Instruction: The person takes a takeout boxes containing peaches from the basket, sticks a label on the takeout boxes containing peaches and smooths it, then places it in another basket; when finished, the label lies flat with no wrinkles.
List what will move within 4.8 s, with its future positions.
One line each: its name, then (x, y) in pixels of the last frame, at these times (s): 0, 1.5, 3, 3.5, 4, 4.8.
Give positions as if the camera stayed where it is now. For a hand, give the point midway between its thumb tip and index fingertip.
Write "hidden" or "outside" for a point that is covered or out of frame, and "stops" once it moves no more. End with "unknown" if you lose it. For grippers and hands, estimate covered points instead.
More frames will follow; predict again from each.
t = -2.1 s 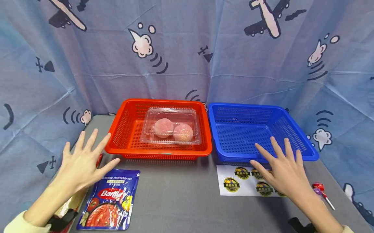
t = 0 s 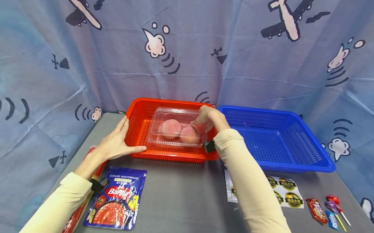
clear plastic takeout box with two peaches: (178, 127) (170, 126) (169, 122) (177, 114) (181, 121) (194, 155)
right hand: (201, 121) (199, 127) (193, 120) (206, 113) (220, 120) (240, 157)

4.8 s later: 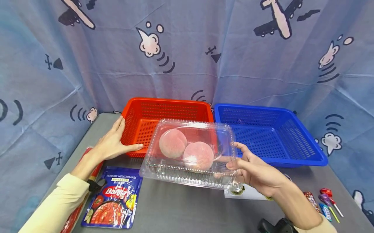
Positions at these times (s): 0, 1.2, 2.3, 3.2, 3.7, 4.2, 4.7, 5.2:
clear plastic takeout box with two peaches: (190, 153) (186, 189) (190, 190) stops
left hand: (139, 130) (139, 130) (165, 178) (171, 192) (172, 188) unknown
right hand: (235, 153) (225, 185) (233, 181) (239, 187) (239, 188) (239, 190) (237, 190) (236, 188)

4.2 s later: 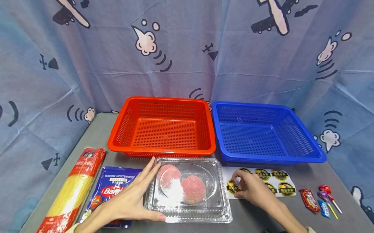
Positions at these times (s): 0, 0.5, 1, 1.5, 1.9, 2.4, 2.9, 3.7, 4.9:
round black and yellow label sticker: (233, 186) (232, 186) (231, 186) (234, 172) (228, 168) (211, 167) (189, 170) (180, 179) (181, 179)
right hand: (238, 188) (236, 188) (235, 186) (239, 172) (234, 168) (216, 168) (195, 172) (189, 184) (184, 182)

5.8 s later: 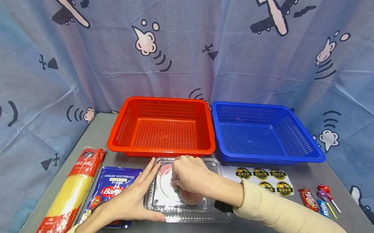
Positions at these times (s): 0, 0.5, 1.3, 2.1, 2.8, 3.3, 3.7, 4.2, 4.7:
right hand: (180, 184) (180, 188) (183, 184) (195, 186) (201, 187) (206, 189) (202, 183) (201, 184) (207, 176)

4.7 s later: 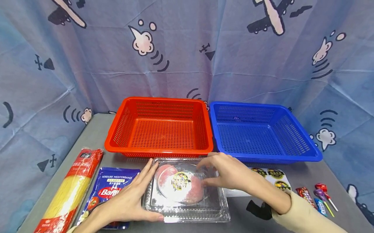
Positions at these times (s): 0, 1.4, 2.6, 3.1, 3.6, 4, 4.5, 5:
clear plastic takeout box with two peaches: (185, 189) (185, 189) (186, 190) (197, 204) (223, 193) (244, 144) (253, 124) (253, 132)
round black and yellow label sticker: (181, 181) (181, 181) (181, 183) (197, 201) (224, 191) (244, 138) (254, 116) (257, 127)
left hand: (167, 186) (167, 186) (162, 181) (171, 192) (192, 176) (214, 133) (234, 119) (238, 121)
right hand: (205, 176) (307, 143) unknown

